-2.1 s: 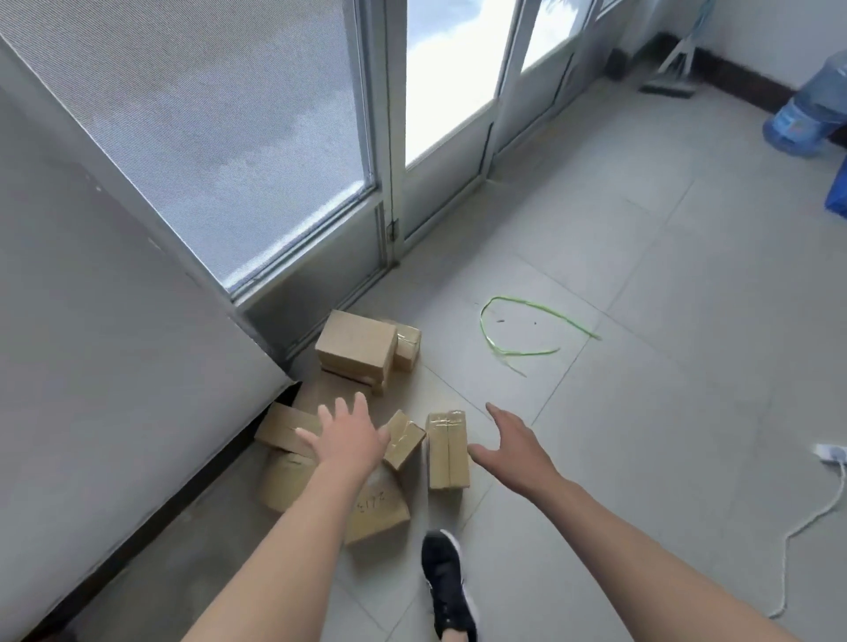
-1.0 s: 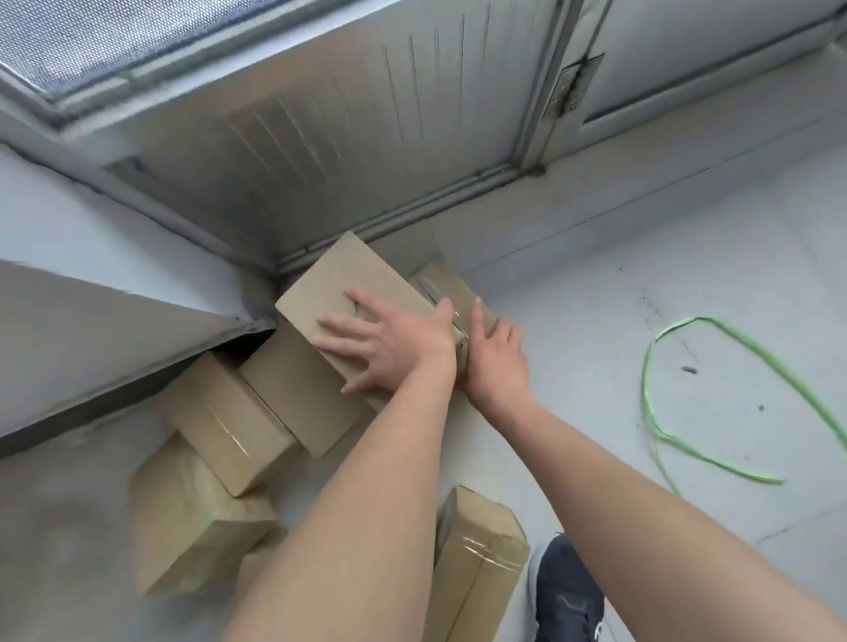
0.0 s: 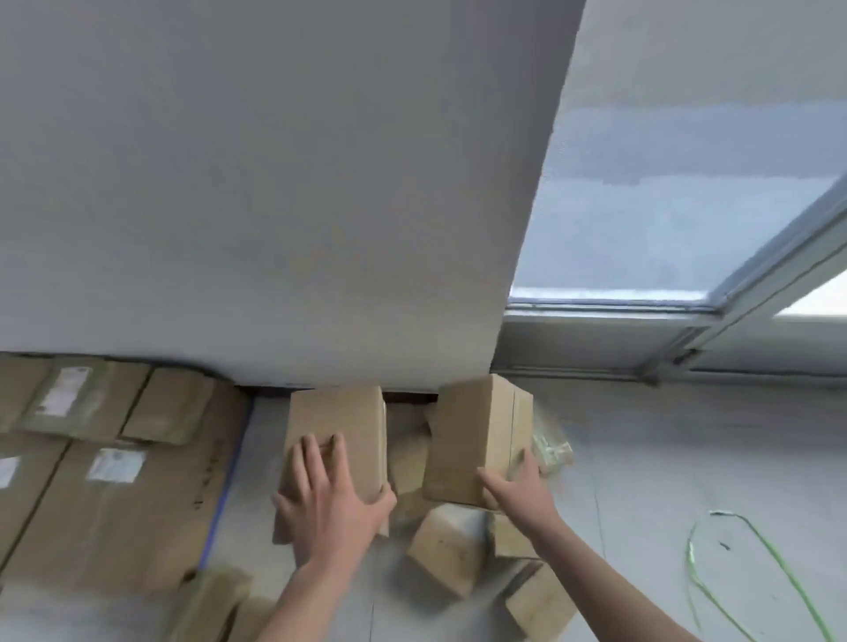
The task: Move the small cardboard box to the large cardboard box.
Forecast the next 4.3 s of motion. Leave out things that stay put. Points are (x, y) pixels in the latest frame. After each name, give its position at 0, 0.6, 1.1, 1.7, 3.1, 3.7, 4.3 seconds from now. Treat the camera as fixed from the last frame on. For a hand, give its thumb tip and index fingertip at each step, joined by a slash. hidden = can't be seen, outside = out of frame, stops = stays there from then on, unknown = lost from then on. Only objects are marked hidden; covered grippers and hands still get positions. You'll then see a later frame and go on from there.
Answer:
small cardboard box marked 2615: (335, 450) outside outside outside outside stops
small cardboard box with taped end: (479, 439) outside outside outside outside stops
left hand: (390, 486)/(336, 435) outside outside outside outside (268, 527)/(283, 474) (501, 478)/(498, 453)
right hand: (474, 473)/(518, 449) outside/(27, 596) outside outside (14, 525)/(60, 508) outside (557, 512)/(576, 496)

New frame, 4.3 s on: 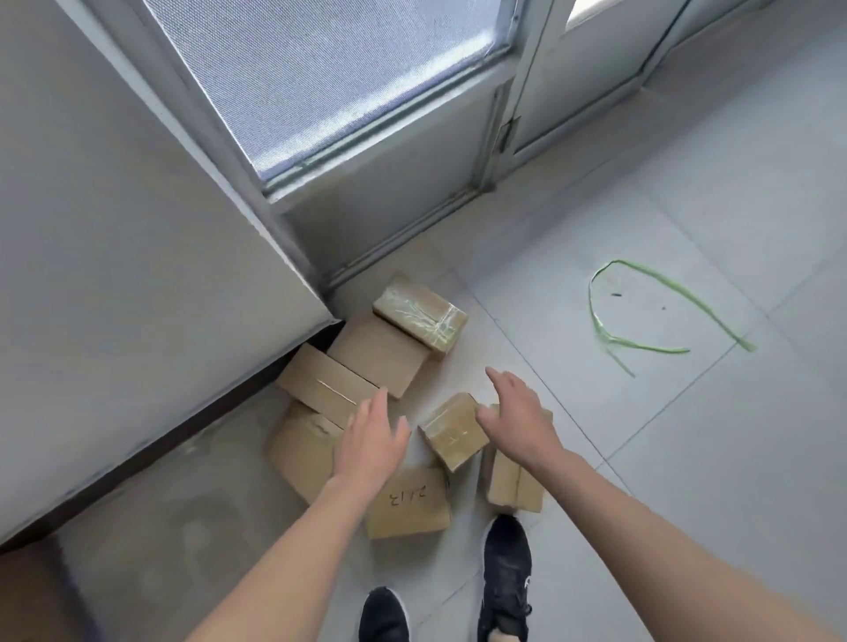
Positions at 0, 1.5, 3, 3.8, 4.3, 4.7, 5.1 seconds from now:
plain small cardboard box: (380, 352) (373, 363) hidden outside outside outside outside
small cardboard box with yellow tape: (420, 314) (449, 327) outside outside outside outside outside
left hand: (402, 413)/(381, 384) (421, 353)/(346, 323) unknown
right hand: (483, 403)/(491, 366) (435, 375)/(471, 317) outside outside outside outside outside

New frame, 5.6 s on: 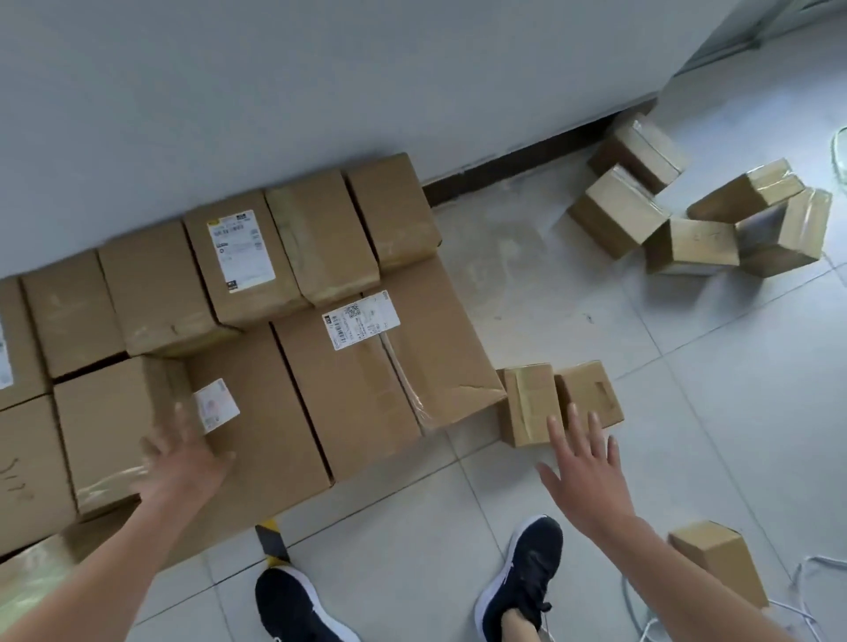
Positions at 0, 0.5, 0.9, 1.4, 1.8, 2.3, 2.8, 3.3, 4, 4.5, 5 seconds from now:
small cardboard box with taped long edge: (617, 210) (617, 210) (617, 210) (617, 210) (610, 204) (622, 203) (607, 262) (335, 404) (219, 397) (195, 393) hidden
small cardboard box marked 2612: (639, 151) (639, 151) (639, 151) (639, 151) (635, 142) (656, 151) (621, 178) (407, 308) (324, 354) (304, 368) (280, 377)
left hand: (229, 448)/(173, 406) (686, 309)/(651, 251) (830, 194)/(801, 148) (723, 176)/(680, 166) (646, 179)/(604, 183) (662, 183)/(610, 171) (661, 186)/(573, 246) (378, 348)/(269, 381) (258, 377)/(186, 366) (244, 358)/(210, 349) (564, 237)/(532, 216)
right hand: (540, 461)/(554, 412) (808, 354)/(828, 309) outside (770, 177)/(775, 145) (652, 171)/(661, 137) (682, 176)/(688, 138) (752, 176)/(675, 140) (454, 327)/(434, 261) (331, 378)/(330, 348) (312, 374)/(325, 335) (625, 244)/(614, 252)

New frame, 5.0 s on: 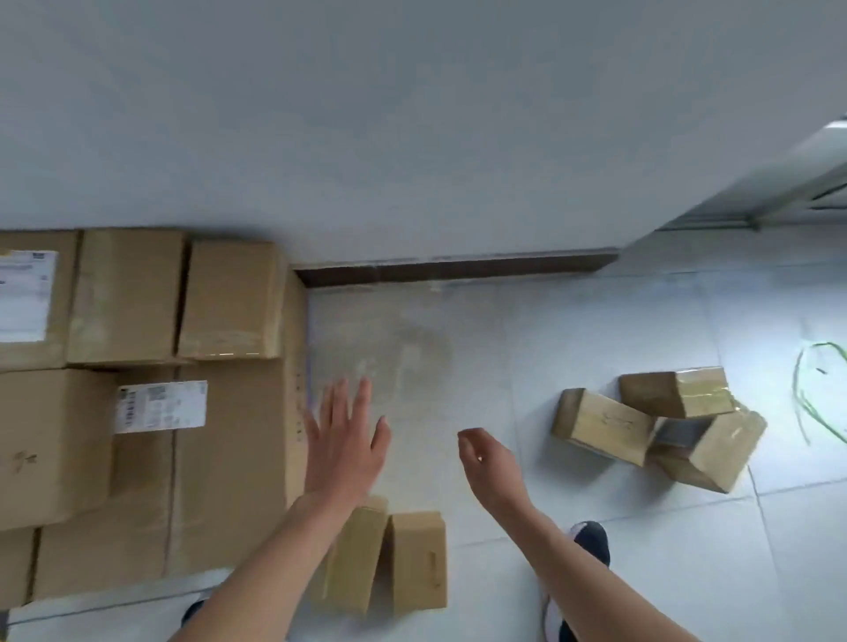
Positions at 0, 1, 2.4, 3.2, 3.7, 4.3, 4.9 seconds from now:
small cardboard box marked 2613: (605, 426) (618, 430) (96, 468) (98, 425) hidden hidden hidden
taped cardboard box with white label: (715, 450) (721, 436) (269, 433) (215, 424) (222, 423) stops
small cardboard box with taped-over label: (676, 392) (676, 392) (676, 392) (676, 392) (676, 392) (657, 382) (559, 371)
left hand: (382, 415)/(362, 373) (609, 459)/(635, 409) (144, 472)/(30, 453) (155, 413)/(96, 396) (532, 361)/(499, 325) (705, 418)/(704, 360) (599, 409)/(593, 342)
right hand: (464, 439)/(456, 440) (691, 443)/(743, 437) (255, 493)/(317, 421) (226, 444)/(259, 395) (586, 405)/(604, 383) (735, 397)/(724, 391) (605, 399)/(612, 322)

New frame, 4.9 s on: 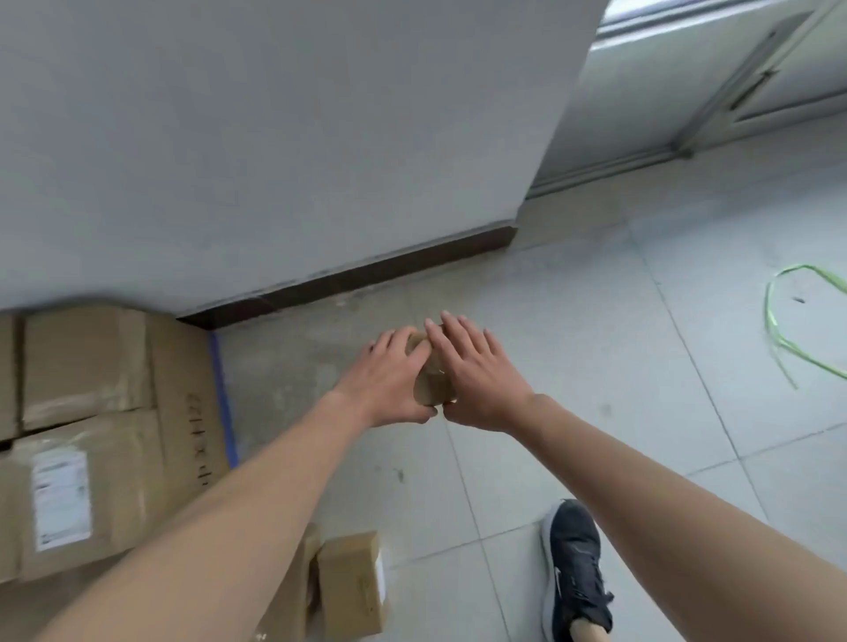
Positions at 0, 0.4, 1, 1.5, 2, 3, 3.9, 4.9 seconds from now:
small cardboard box with taped-over label: (430, 371) (26, 440) outside outside outside hidden outside outside
narrow taped cardboard box: (288, 589) (288, 589) (288, 589) (288, 589) (288, 589) (288, 565) outside outside
little brown cardboard box: (351, 584) (351, 584) (351, 584) (351, 584) (351, 584) (350, 575) outside outside
left hand: (431, 412)/(426, 338) outside outside outside outside (299, 605)/(237, 573) outside outside
right hand: (441, 398)/(430, 314) outside outside outside outside (318, 607)/(373, 553) outside/(102, 626) outside

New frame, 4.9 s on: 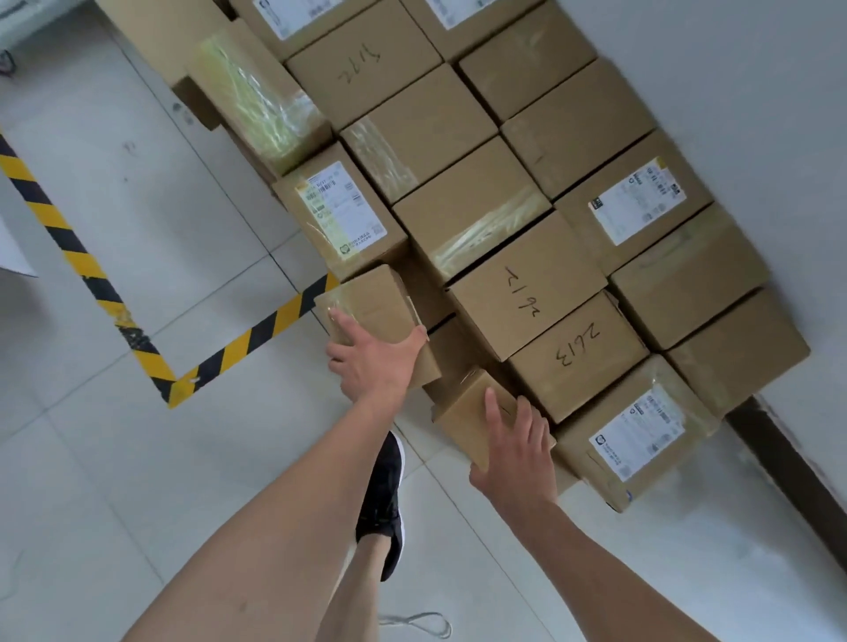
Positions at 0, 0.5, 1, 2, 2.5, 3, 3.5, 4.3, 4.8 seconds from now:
narrow taped cardboard box: (377, 324) (414, 306) (410, 314) stops
little brown cardboard box: (483, 417) (483, 394) stops
little brown cardboard box: outside outside outside outside outside outside outside (531, 472) (541, 475)
left hand: (422, 328)/(328, 310) (424, 334)/(364, 318) (498, 553)/(459, 524) outside outside outside outside (531, 500)/(490, 469) (525, 481)/(488, 476)
right hand: (466, 467)/(498, 388) (463, 452)/(490, 392) outside/(589, 615) outside outside outside outside (569, 515)/(569, 482) (567, 538)/(573, 514)

